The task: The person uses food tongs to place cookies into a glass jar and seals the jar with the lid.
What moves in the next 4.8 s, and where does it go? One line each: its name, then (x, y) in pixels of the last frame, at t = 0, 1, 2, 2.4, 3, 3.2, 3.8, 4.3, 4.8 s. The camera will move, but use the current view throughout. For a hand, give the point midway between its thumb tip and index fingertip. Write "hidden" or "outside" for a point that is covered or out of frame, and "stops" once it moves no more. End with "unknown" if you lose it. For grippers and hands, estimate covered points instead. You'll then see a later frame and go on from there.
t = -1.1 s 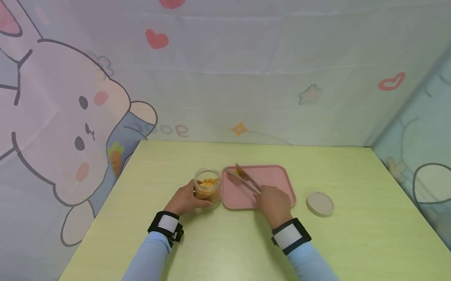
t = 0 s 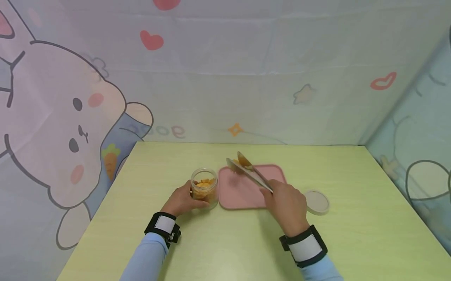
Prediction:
metal food tongs: (257, 177) (229, 176) (229, 175) (224, 174) (232, 173) (234, 173) (225, 175) stops
small golden cookie: (239, 168) (203, 178) stops
right hand: (267, 187) (245, 187) (246, 186) (243, 185) (247, 184) (249, 182) (244, 186) (242, 185) (244, 179)

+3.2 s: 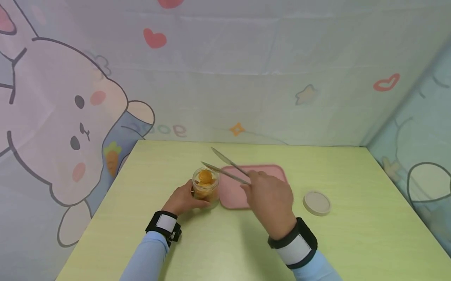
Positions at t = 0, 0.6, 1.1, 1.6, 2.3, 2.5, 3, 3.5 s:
metal food tongs: (235, 173) (227, 175) (227, 175) (228, 173) (236, 160) (270, 156) (275, 186) (281, 193)
right hand: (250, 182) (245, 186) (244, 185) (246, 179) (252, 168) (277, 167) (285, 196) (310, 187)

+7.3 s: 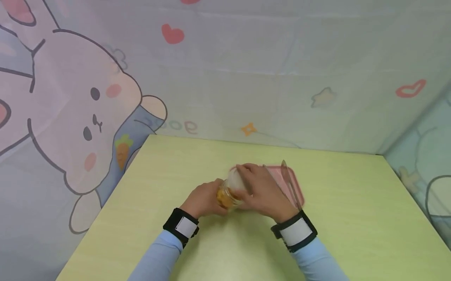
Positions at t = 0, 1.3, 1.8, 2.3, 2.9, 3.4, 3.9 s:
right hand: (239, 175) (236, 182) stops

